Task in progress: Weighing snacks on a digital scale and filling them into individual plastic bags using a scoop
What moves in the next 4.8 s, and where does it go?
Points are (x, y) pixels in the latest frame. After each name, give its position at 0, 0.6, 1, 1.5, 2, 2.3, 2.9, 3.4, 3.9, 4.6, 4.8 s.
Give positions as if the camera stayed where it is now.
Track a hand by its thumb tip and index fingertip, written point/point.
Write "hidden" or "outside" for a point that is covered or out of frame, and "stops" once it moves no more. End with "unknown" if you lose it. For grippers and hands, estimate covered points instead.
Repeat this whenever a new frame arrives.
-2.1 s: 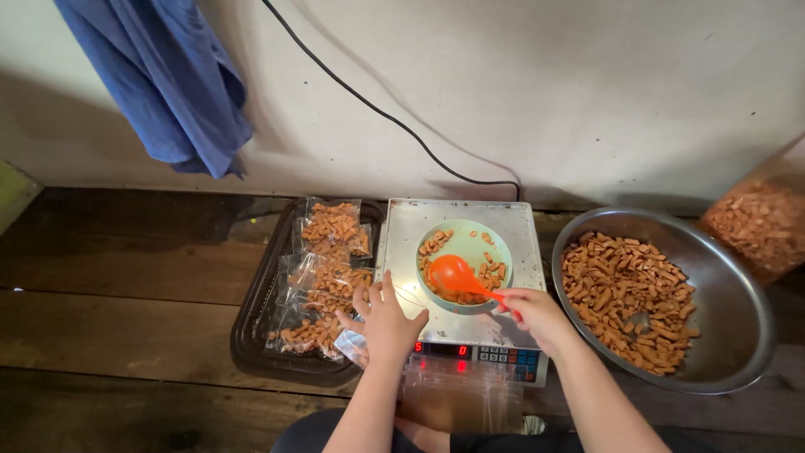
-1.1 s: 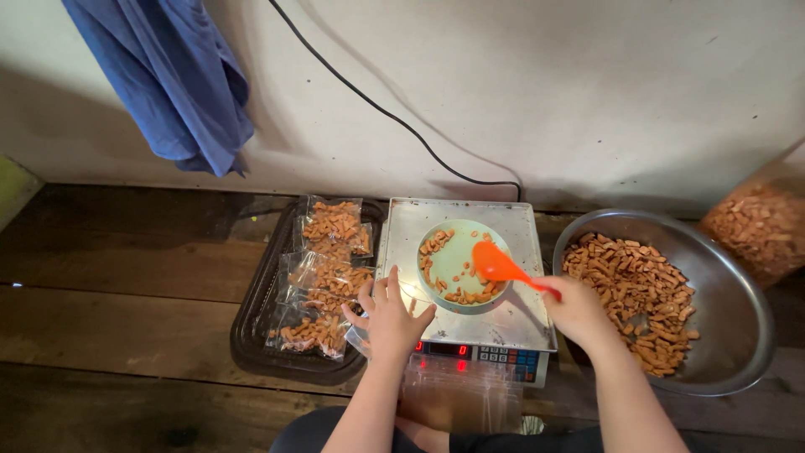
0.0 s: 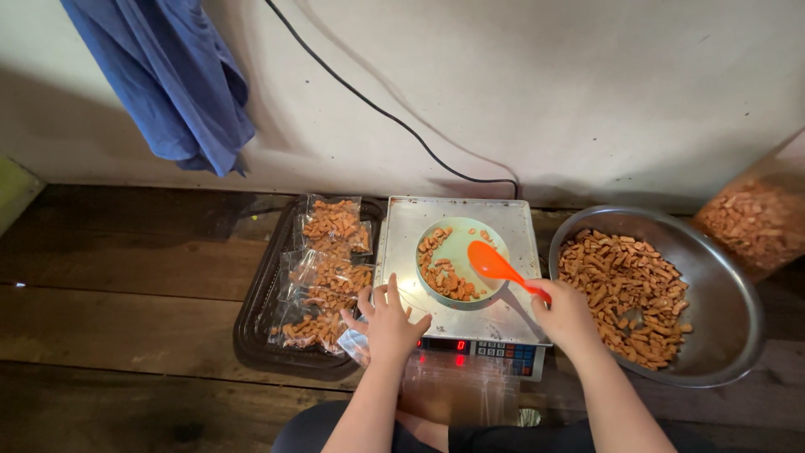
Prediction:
orange plastic scoop: (496, 266) (477, 274) (510, 252) (472, 273) (458, 276) (494, 266) (476, 279) (474, 262) (473, 301) (454, 318) (450, 317)
small clear plastic bag: (360, 340) (356, 346) (358, 339) (359, 334) (364, 335) (363, 333) (363, 332) (363, 333) (350, 333) stops
left hand: (431, 316)/(390, 279) (429, 321)/(387, 283) (427, 313)/(385, 276) (429, 308)/(389, 271) (439, 309)/(400, 269) (435, 306)/(395, 270) (435, 308)/(394, 272) (441, 312)/(400, 270) (414, 299)/(371, 263) (403, 292)/(356, 265) (403, 294)/(356, 266)
right hand: (532, 301)/(522, 285) (523, 310)/(512, 294) (542, 289)/(535, 276) (510, 298)/(501, 289) (510, 307)/(497, 294) (534, 297)/(525, 286) (522, 301)/(513, 294) (523, 299)/(514, 285) (524, 319)/(511, 306) (488, 326)/(485, 315) (486, 319)/(483, 313)

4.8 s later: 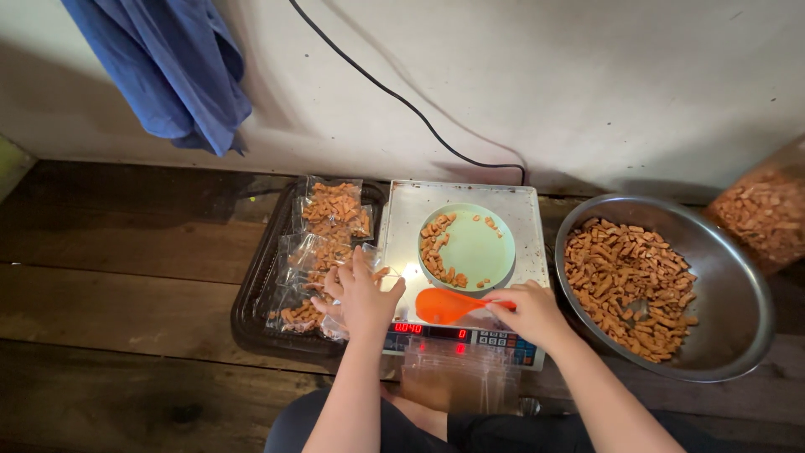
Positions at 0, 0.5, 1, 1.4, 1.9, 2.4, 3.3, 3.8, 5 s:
orange plastic scoop: (452, 306) (470, 250) (473, 270) (484, 260) (464, 273) (464, 251) (416, 306) (438, 283) (460, 255)
small clear plastic bag: (342, 320) (355, 323) (362, 322) (361, 328) (360, 331) (356, 327) (331, 300) (336, 308) (362, 330)
left hand: (404, 282)/(356, 252) (429, 290)/(386, 257) (439, 294)/(394, 261) (434, 296)/(390, 263) (434, 304)/(393, 268) (428, 299)/(390, 264) (379, 280)/(332, 250) (397, 284)/(349, 258) (443, 307)/(401, 269)
right hand: (488, 309)/(486, 303) (511, 287)/(506, 274) (509, 297)/(505, 286) (520, 289)/(514, 279) (506, 291)/(502, 289) (502, 288)/(497, 274) (454, 311)/(452, 305) (479, 297)/(478, 298) (504, 286)/(500, 275)

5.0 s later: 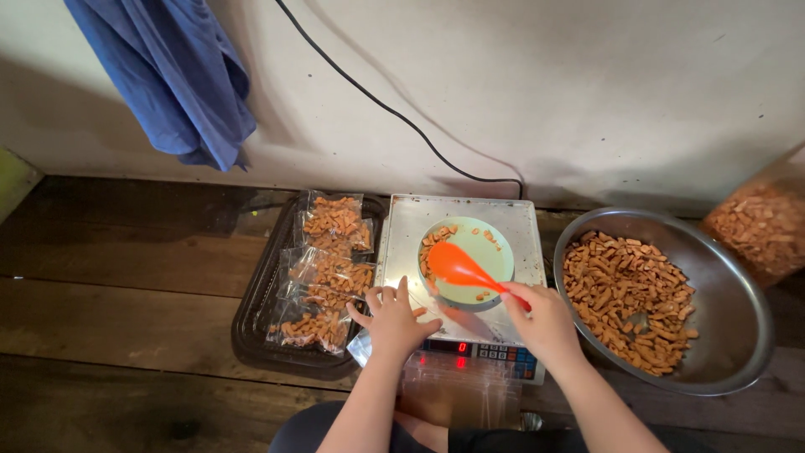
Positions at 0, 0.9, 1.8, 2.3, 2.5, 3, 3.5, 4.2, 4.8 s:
orange plastic scoop: (460, 268) (460, 281) (466, 258) (479, 243) (453, 242) (488, 226) (515, 247) (472, 281) (472, 264)
left hand: (444, 320)/(402, 283) (431, 317)/(392, 278) (432, 298)/(392, 269) (434, 298)/(392, 268) (435, 297)/(393, 267) (434, 297)/(392, 266) (432, 297)/(389, 267) (427, 320)/(390, 281) (438, 318)/(400, 277)
right hand: (505, 299)/(500, 288) (496, 304)/(494, 301) (496, 303)/(490, 285) (509, 274)/(501, 265) (483, 260)/(474, 255) (520, 240)/(513, 238) (544, 283)/(535, 272) (510, 301)/(505, 292) (512, 294)/(508, 283)

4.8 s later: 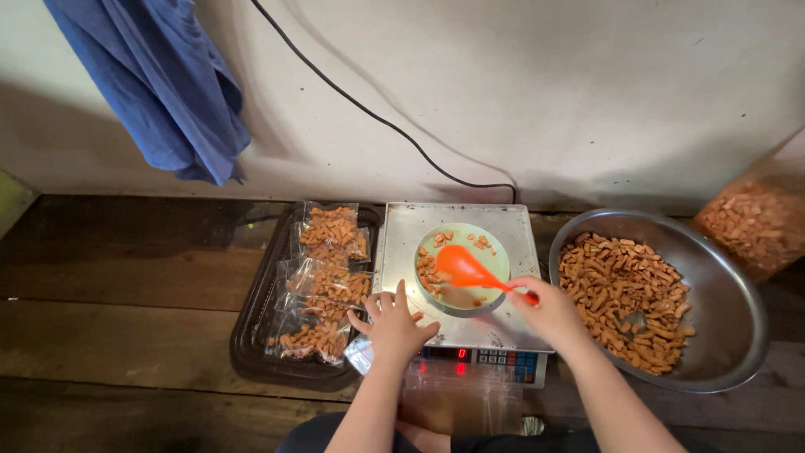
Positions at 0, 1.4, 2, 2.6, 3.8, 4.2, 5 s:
orange plastic scoop: (468, 269) (461, 269) (458, 281) (455, 275) (438, 319) (417, 323) (416, 294)
small clear plastic bag: (364, 352) (360, 352) (354, 354) (359, 349) (317, 371) (342, 378) (348, 342)
left hand: (436, 325)/(398, 285) (434, 322)/(393, 287) (425, 322)/(385, 288) (432, 321)/(391, 285) (371, 371)/(354, 328) (374, 382)/(363, 340) (391, 343)/(367, 297)
right hand: (509, 298)/(504, 287) (504, 302)/(498, 290) (495, 307)/(490, 294) (497, 308)/(491, 295) (476, 329)/(471, 321) (452, 339)/(448, 333) (457, 330)/(448, 311)

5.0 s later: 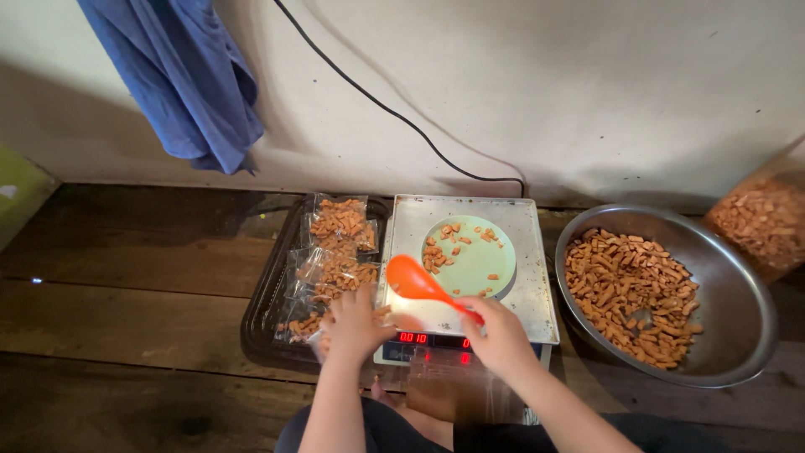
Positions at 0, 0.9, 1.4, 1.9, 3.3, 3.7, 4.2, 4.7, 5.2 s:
orange plastic scoop: (421, 284) (460, 273) (478, 261) (469, 262) (452, 271) (470, 258) (458, 278) (471, 247) (460, 254)
small clear plastic bag: (355, 330) (396, 320) (394, 331) (395, 326) (391, 322) (389, 319) (393, 302) (396, 314) (394, 314)
left hand: (397, 331)/(374, 287) (423, 305)/(384, 280) (444, 316)/(410, 285) (440, 309)/(408, 278) (431, 308)/(407, 279) (431, 309)/(400, 276) (413, 284)/(374, 269) (432, 303)/(397, 272) (427, 300)/(393, 269)
right hand: (461, 320)/(453, 301) (489, 298)/(482, 290) (520, 290)/(512, 278) (516, 295)/(506, 277) (495, 301)/(487, 285) (499, 295)/(492, 280) (498, 301)/(491, 293) (511, 287)/(504, 272) (501, 294)/(493, 276)

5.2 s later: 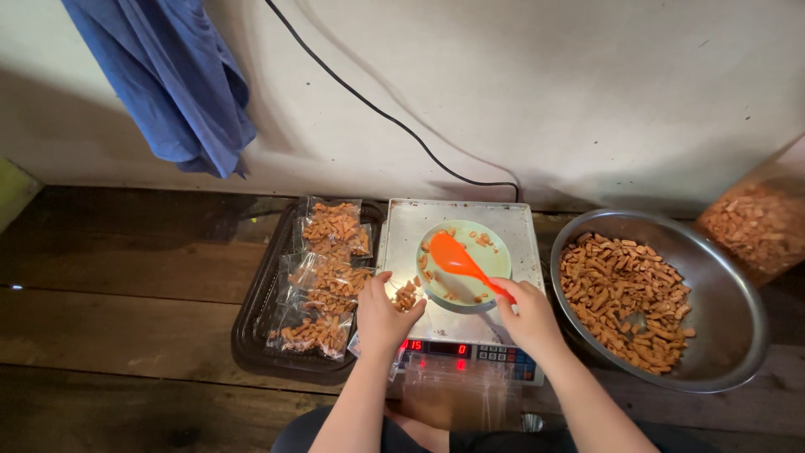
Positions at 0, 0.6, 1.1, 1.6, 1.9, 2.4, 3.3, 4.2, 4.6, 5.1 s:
orange plastic scoop: (457, 259) (446, 274) (458, 256) (448, 263) (480, 236) (485, 245) (489, 265) (484, 274) (481, 275) (474, 265)
left hand: (423, 306)/(389, 275) (410, 301)/(382, 270) (425, 305)/(390, 277) (424, 300)/(393, 271) (403, 287)/(380, 267) (399, 288)/(367, 267) (404, 287)/(372, 265) (422, 300)/(388, 271) (435, 314)/(406, 283) (438, 316)/(411, 281)
right hand: (497, 300)/(489, 281) (482, 303)/(473, 293) (501, 296)/(493, 279) (502, 304)/(485, 284) (523, 293)/(513, 269) (512, 289)/(503, 266) (532, 301)/(525, 286) (522, 306)/(515, 292) (525, 300)/(521, 292) (521, 305)/(511, 287)

